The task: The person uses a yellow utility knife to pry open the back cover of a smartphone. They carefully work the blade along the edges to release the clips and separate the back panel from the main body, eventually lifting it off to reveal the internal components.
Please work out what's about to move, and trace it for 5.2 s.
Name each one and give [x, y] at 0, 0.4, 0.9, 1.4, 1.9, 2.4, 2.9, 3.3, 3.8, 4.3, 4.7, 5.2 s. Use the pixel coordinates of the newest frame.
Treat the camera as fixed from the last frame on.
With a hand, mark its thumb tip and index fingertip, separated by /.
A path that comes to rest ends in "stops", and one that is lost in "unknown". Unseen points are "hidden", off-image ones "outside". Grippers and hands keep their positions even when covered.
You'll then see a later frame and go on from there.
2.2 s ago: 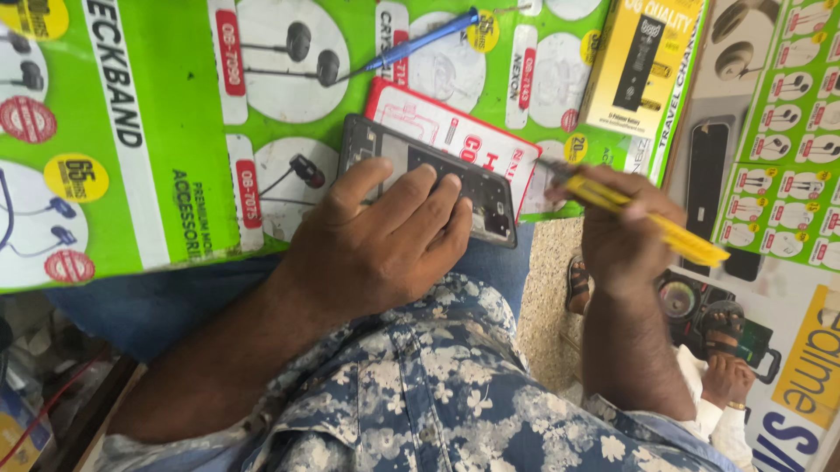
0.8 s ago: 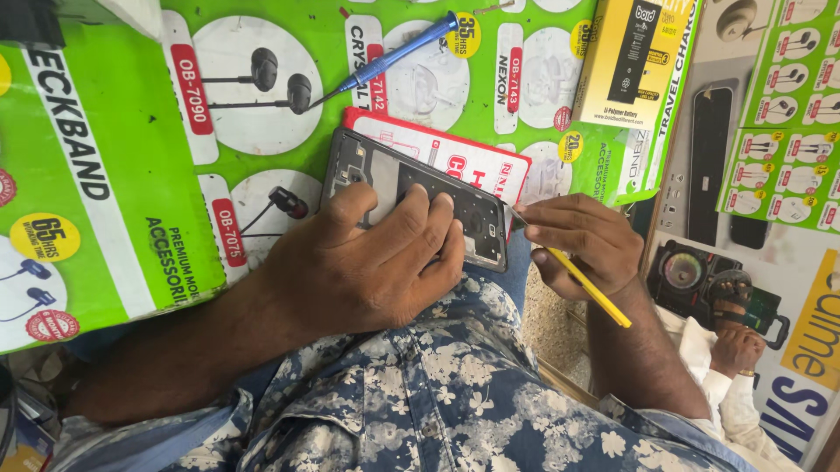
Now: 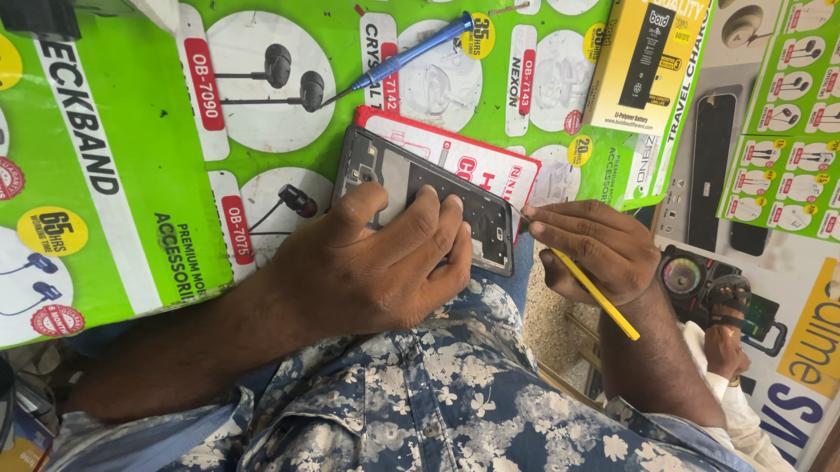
yellow utility knife: [577, 274] [576, 267] [557, 255] [520, 240] [519, 222] [502, 222] [510, 215] [488, 209] [478, 191] [468, 197] [477, 190] [528, 240]
left hand: [452, 245]/[450, 239] [448, 249]/[445, 240] [441, 248]/[438, 243] [440, 255]/[434, 246] [441, 255]/[436, 246] [442, 257]/[430, 249] [434, 263]/[415, 265] [434, 266]/[409, 269] [434, 267]/[401, 278] [436, 267]/[405, 274] [437, 271]/[406, 276] [430, 266]/[398, 278]
right hand: [537, 238]/[537, 222] [534, 237]/[530, 221] [512, 232]/[507, 217] [473, 213]/[465, 190] [473, 199]/[463, 178] [462, 201]/[450, 180] [463, 191]/[451, 171] [443, 193]/[430, 164] [428, 174]/[413, 141] [426, 178]/[410, 150] [431, 166]/[413, 145] [485, 215]/[470, 190]

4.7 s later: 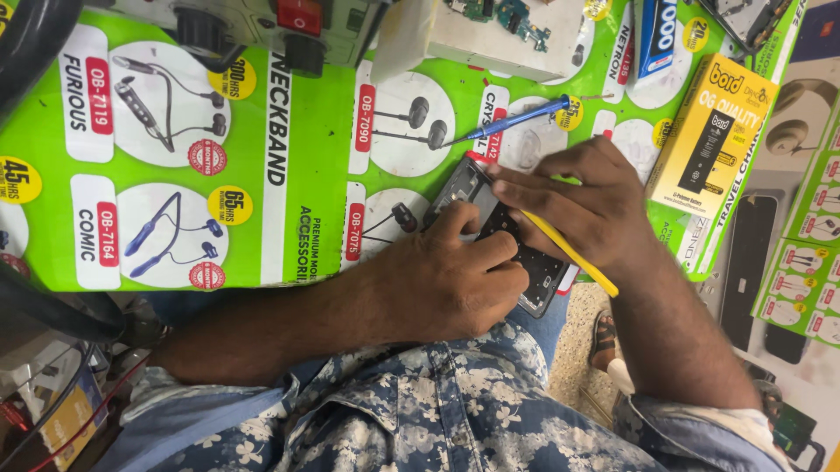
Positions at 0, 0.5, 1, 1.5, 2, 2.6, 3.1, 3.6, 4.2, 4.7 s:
yellow utility knife: [550, 232] [586, 282] [563, 272] [540, 239] [558, 225] [557, 233] [552, 227] [610, 267] [605, 298] [579, 258]
dark gray smartphone body: [496, 235] [491, 233] [490, 236] [492, 237] [493, 238] [494, 239] [493, 244] [480, 294] [498, 316] [496, 309]
left hand: [503, 296]/[474, 296] [496, 291]/[467, 297] [499, 292]/[474, 293] [499, 294]/[471, 298] [500, 290]/[475, 292] [498, 294]/[468, 300] [509, 300]/[523, 294] [459, 322]/[464, 324] [477, 365]/[479, 361] [478, 365]/[474, 360]
right hand: [510, 206]/[503, 186] [546, 255]/[541, 231] [518, 250]/[516, 214] [495, 238]/[488, 188] [508, 196]/[503, 172] [507, 202]/[503, 179] [506, 198]/[498, 173] [564, 234]/[568, 208] [565, 263]/[566, 241] [522, 238]/[549, 234]

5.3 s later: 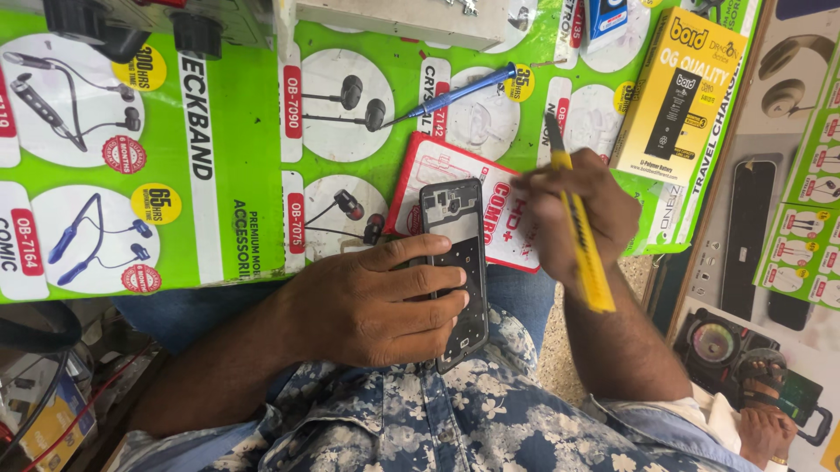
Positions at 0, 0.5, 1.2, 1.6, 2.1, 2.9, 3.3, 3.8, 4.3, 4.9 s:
yellow utility knife: [577, 216] [546, 312] [532, 297] [529, 302] [538, 257] [552, 250] [549, 247] [565, 236] [578, 213] [545, 202]
left hand: [440, 332]/[434, 331] [444, 322]/[441, 323] [446, 322]/[441, 322] [446, 322]/[443, 321] [440, 326]/[442, 319] [445, 332]/[440, 326] [441, 330]/[437, 322] [441, 329]/[440, 319] [435, 321]/[440, 317] [432, 319]/[435, 312]
right hand: [546, 188]/[542, 179] [523, 282]/[514, 249] [507, 258]/[504, 238] [505, 257]/[500, 236] [506, 218]/[503, 196] [514, 216]/[509, 193] [508, 214]/[506, 191] [516, 208]/[508, 187] [520, 205]/[511, 185] [479, 202]/[463, 177]

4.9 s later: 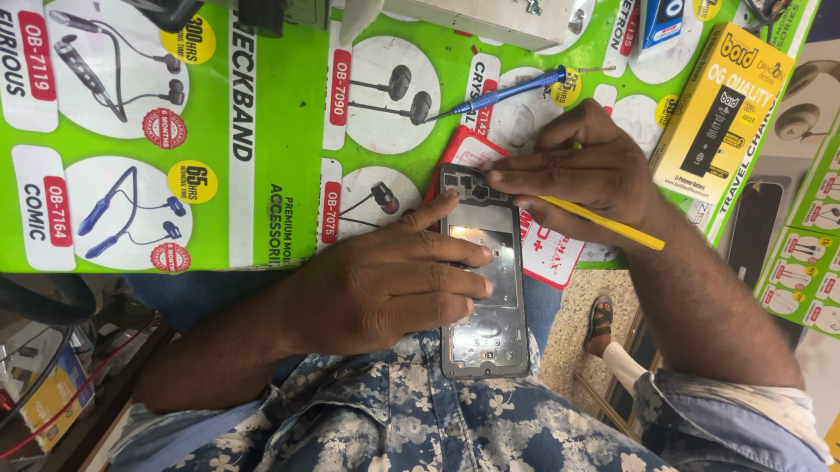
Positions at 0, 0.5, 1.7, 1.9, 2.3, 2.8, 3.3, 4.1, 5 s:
yellow utility knife: [577, 211] [562, 192] [616, 178] [662, 178] [609, 177] [647, 288] [583, 287] [609, 287] [581, 298]
dark gray smartphone body: [483, 271] [479, 268] [480, 267] [473, 259] [484, 246] [458, 219] [433, 202] stops
red and white HD+ Combo box: [509, 207] [500, 203] [500, 203] [500, 203] [500, 203] [501, 213] [511, 190] [475, 195] [466, 199]
left hand: [454, 319]/[459, 313] [455, 317]/[460, 310] [453, 325]/[452, 316] [459, 309]/[449, 311] [460, 293]/[443, 309] [465, 283]/[448, 282] [466, 274]/[464, 271] [465, 262]/[479, 249] [471, 266]/[478, 253]
right hand: [509, 206]/[497, 180] [493, 197]/[478, 171] [559, 157]/[554, 130] [609, 161]/[600, 136] [532, 171]/[572, 161] [641, 271]/[622, 228] [567, 283]/[569, 232] [596, 261]/[572, 230] [547, 245]/[549, 235]

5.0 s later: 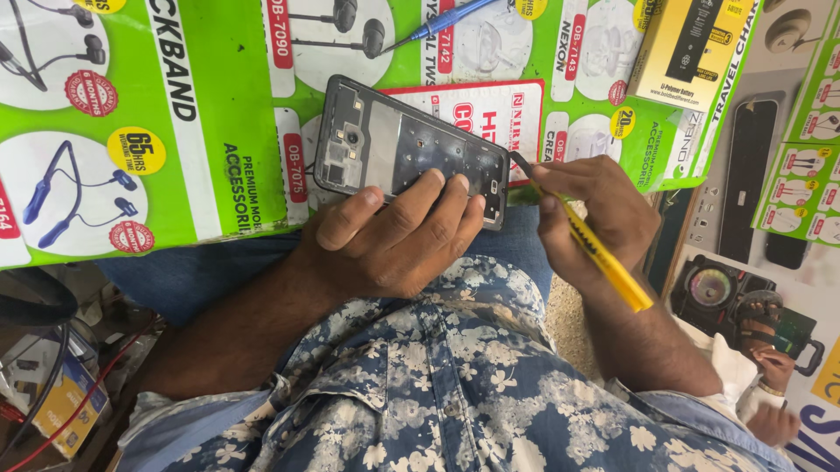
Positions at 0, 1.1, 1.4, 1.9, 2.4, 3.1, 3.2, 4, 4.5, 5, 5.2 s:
yellow utility knife: [584, 235] [546, 169] [595, 184] [613, 158] [569, 145] [620, 232] [618, 234] [548, 269] [536, 243] [563, 223] [588, 198]
dark gray smartphone body: [413, 152] [411, 152] [414, 154] [416, 154] [414, 158] [418, 149] [419, 149] [419, 160] [416, 181] [412, 171] [408, 161]
red and white HD+ Combo box: [453, 136] [453, 136] [453, 136] [453, 136] [453, 136] [453, 136] [453, 136] [453, 136] [439, 132] stops
right hand: [543, 184]/[544, 173] [492, 162]/[485, 133] [537, 174]/[532, 149] [529, 150]/[518, 131] [497, 141]/[481, 129] [569, 198]/[558, 187] [566, 197]/[557, 189] [528, 209]/[528, 200] [518, 183]/[523, 170] [526, 179]/[529, 161] [534, 168]/[537, 155]

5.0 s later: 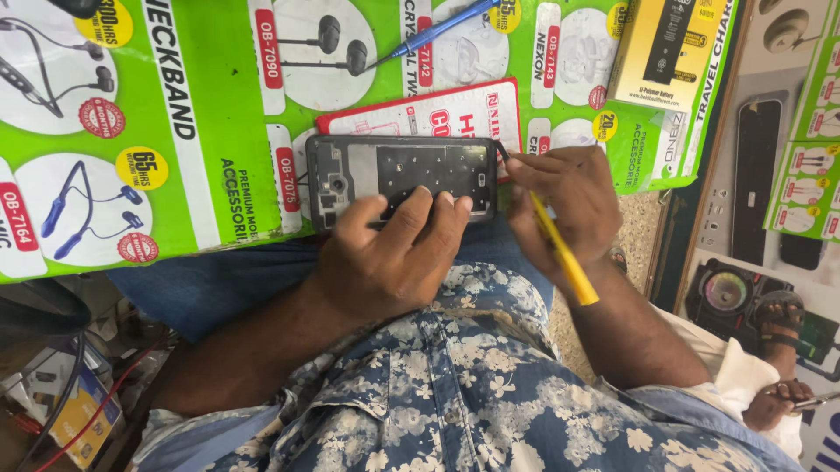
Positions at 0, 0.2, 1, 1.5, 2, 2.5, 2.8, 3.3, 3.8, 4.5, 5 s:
yellow utility knife: [549, 226] [572, 201] [592, 247] [592, 253] [593, 266] [610, 252] [652, 247] [593, 244] [568, 221] [582, 234] [569, 226]
dark gray smartphone body: [402, 181] [397, 171] [395, 167] [395, 169] [396, 169] [396, 169] [395, 201] [416, 202] [431, 320] [413, 287] [419, 265]
left hand: [446, 226]/[460, 200] [445, 226]/[453, 207] [439, 223]/[451, 206] [439, 226]/[451, 205] [441, 226]/[448, 207] [438, 228]/[446, 209] [426, 261]/[433, 259] [432, 259]/[438, 280] [416, 347]/[401, 315] [381, 261]/[388, 226] [396, 261]/[383, 196]
right hand: [512, 185]/[513, 168] [520, 174]/[521, 162] [537, 220]/[528, 210] [532, 220]/[526, 211] [529, 227]/[520, 219] [551, 227]/[539, 218] [656, 241]/[604, 199] [536, 267]/[565, 210] [523, 235]/[541, 166] [526, 267]/[556, 174] [515, 249]/[540, 163]

